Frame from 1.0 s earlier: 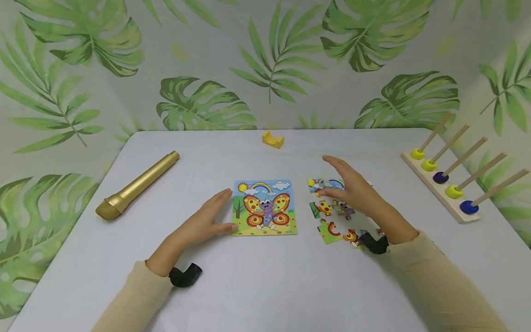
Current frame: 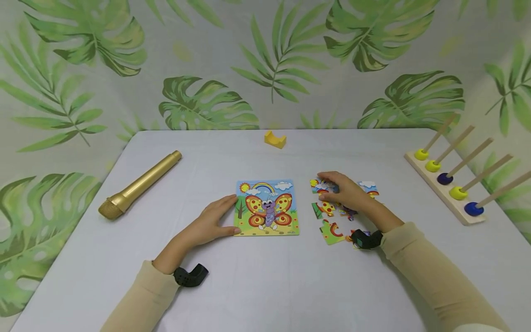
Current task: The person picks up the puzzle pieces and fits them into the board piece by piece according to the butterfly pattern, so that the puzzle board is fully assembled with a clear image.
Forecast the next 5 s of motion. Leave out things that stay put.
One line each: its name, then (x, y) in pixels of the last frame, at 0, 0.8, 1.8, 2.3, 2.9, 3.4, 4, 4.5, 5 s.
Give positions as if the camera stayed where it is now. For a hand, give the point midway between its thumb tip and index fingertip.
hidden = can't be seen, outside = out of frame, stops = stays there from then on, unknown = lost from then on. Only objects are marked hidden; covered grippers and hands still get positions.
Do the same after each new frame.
sun puzzle piece: (319, 185) (308, 178) (251, 191) (250, 190) (249, 191) stops
right hand: (321, 185) (306, 180) (253, 193) (257, 193) (253, 191) (253, 195) (287, 173) (337, 172) (343, 181)

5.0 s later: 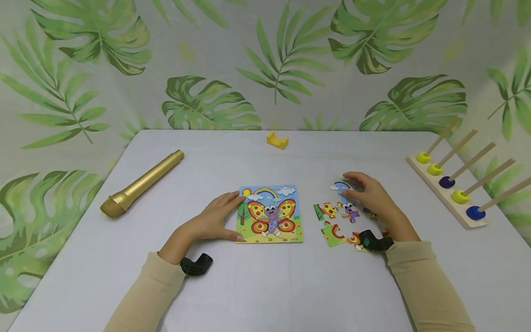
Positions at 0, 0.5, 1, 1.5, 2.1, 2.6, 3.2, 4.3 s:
rainbow puzzle piece: (342, 186) (342, 187) (345, 184) (319, 172) (269, 187) (264, 195) stops
right hand: (345, 182) (341, 185) (344, 182) (315, 172) (267, 188) (265, 196) (264, 197) (272, 196)

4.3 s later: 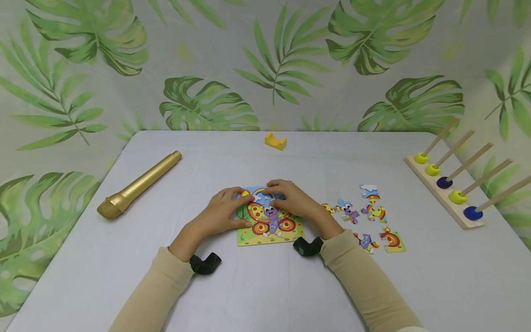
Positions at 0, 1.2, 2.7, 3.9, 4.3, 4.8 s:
cloud puzzle piece: (370, 193) hidden (373, 193) (373, 199) (372, 193) (325, 183)
right hand: (270, 197) (316, 172) (368, 191) (368, 201) (366, 192) (322, 184)

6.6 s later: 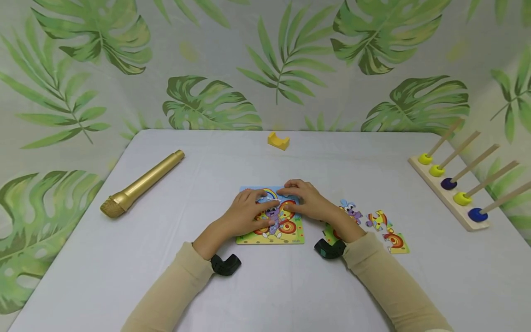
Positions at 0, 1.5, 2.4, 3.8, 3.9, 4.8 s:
tree and wing puzzle piece: (326, 212) (326, 212) (326, 211) (255, 212) stops
right hand: (284, 199) (319, 197) (319, 211) (253, 213) (251, 212) (260, 210)

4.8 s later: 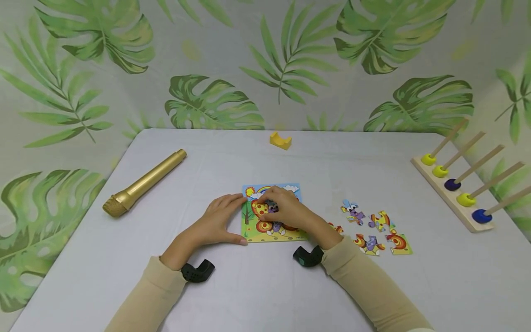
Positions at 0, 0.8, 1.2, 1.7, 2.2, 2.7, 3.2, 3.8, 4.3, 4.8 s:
butterfly face puzzle piece: (353, 212) (353, 212) (353, 212) (353, 212) (353, 212) (354, 212) (353, 209) (310, 202) (280, 211) (276, 211)
right hand: (262, 210) (261, 210) (263, 204) (319, 191) (350, 206) (354, 212) (351, 208) (310, 201) (280, 209) (273, 209)

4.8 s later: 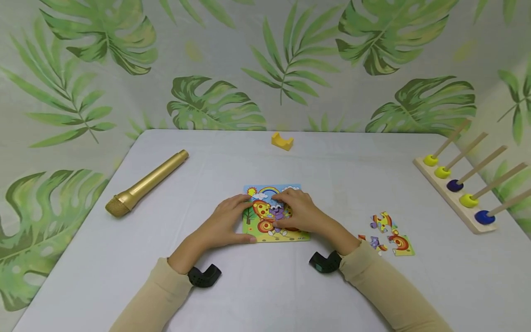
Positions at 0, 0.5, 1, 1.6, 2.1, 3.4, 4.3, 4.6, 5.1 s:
left hand: (259, 219) (268, 226) stops
right hand: (275, 210) (274, 210) (275, 210) (276, 210) (275, 209) (322, 192) (378, 219) (375, 219) (372, 217)

